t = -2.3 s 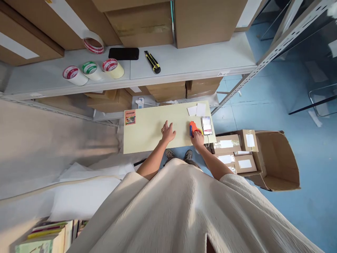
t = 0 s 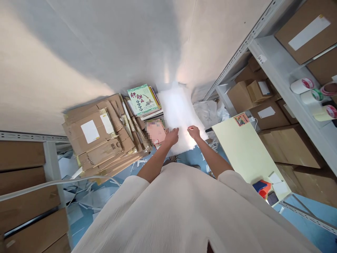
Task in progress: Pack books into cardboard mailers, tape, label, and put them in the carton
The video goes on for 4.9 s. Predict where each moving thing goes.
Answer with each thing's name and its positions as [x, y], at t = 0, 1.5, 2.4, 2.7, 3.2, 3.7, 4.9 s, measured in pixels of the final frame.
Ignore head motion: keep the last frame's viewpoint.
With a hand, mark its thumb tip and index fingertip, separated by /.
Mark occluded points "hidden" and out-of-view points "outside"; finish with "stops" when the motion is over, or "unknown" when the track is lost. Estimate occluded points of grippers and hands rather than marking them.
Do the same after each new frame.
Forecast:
thin white foam sheet: [182, 134] [234, 149] [240, 151] [239, 150] [237, 146] [235, 146] [240, 153]
left hand: [176, 135]/[179, 128] [227, 147]/[229, 142] [230, 152]/[233, 144] [234, 143]/[236, 138] [234, 119]/[233, 116] [233, 118]/[233, 113] unknown
right hand: [188, 129]/[187, 129] [250, 158]/[248, 155] [246, 162]/[243, 157] [244, 160]/[242, 155] [239, 155]/[237, 152] [236, 156]/[237, 153] [242, 165]/[243, 163]

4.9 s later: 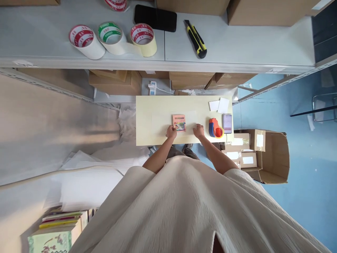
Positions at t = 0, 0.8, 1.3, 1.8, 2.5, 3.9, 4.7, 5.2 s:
small pink book: hidden [180, 123] [177, 123] [177, 119] [175, 120] [163, 122] [147, 111] [145, 112]
thin white foam sheet: [184, 122] [179, 122] [171, 123] [170, 121] [170, 120] [162, 122] [147, 112] [145, 111]
right hand: [194, 129]/[195, 124] [189, 127]/[189, 123] [180, 129]/[179, 124] [176, 129]/[175, 126] [178, 118]/[178, 124] [166, 127]/[169, 126] [152, 118]/[154, 116] [164, 123]/[165, 122]

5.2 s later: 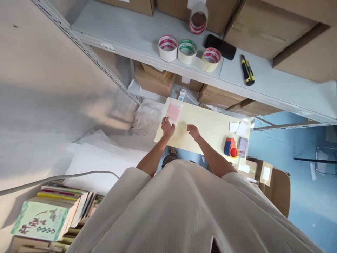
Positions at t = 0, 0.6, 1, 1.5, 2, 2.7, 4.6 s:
cardboard mailer with white labels: hidden outside outside outside outside outside [206, 154]
left hand: [172, 125]/[170, 117] [186, 152]/[185, 145] [177, 166]/[174, 158] [133, 222]/[126, 216] outside outside [187, 149]/[185, 151]
right hand: [187, 128]/[187, 126] [202, 152]/[201, 150] [192, 163]/[192, 161] [146, 210]/[147, 204] outside outside [228, 156]/[225, 145]

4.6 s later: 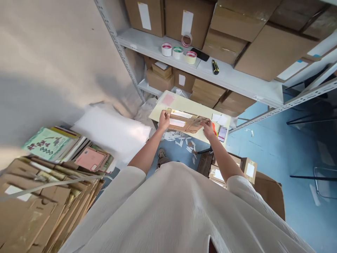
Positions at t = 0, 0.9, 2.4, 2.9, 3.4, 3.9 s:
cardboard mailer with white labels: [184, 122] [191, 104] [193, 106] [193, 109] [189, 110] [189, 111]
left hand: [169, 113]/[167, 114] [183, 108]/[183, 101] [190, 106]/[189, 100] [190, 112]/[189, 105] [188, 115]/[191, 110] [188, 113]/[190, 108]
right hand: [200, 121]/[201, 118] [202, 104]/[203, 108] [201, 107]/[203, 108] [201, 113]/[203, 110] [196, 112]/[199, 109] [205, 131]/[206, 133]

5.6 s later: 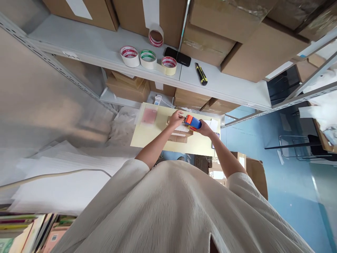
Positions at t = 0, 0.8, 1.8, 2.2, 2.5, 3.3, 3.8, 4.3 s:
orange and blue tape dispenser: [193, 122] [178, 123] [174, 122] [174, 123] [176, 123] [180, 123] [211, 130] [216, 132]
left hand: [183, 119]/[182, 114] [164, 122]/[158, 119] [169, 125]/[166, 122] [169, 130]/[170, 122] [177, 132]/[176, 118] [176, 131]/[175, 119] [175, 132]/[173, 119] [174, 132]/[171, 118]
right hand: [191, 129]/[197, 124] [185, 129]/[186, 123] [184, 129]/[184, 123] [184, 129]/[185, 123] [186, 129]/[186, 123] [189, 131]/[189, 125] [212, 138]/[215, 132] [214, 139]/[216, 133]

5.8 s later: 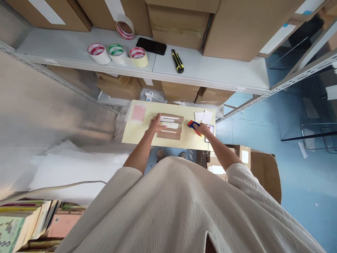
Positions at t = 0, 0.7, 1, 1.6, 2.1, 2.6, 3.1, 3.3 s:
orange and blue tape dispenser: [195, 127] [191, 126] [186, 129] stops
cardboard mailer with white labels: [170, 126] [170, 127] [170, 121] [171, 122] [170, 118] stops
left hand: [168, 128]/[160, 113] [168, 127]/[159, 114] [163, 119]/[157, 109] [160, 129]/[155, 121] [158, 113]/[155, 110] [156, 118]/[154, 114] [160, 122]/[164, 122] [157, 122]/[160, 122]
right hand: [194, 126]/[198, 127] [188, 125]/[191, 123] [179, 116]/[185, 109] unknown

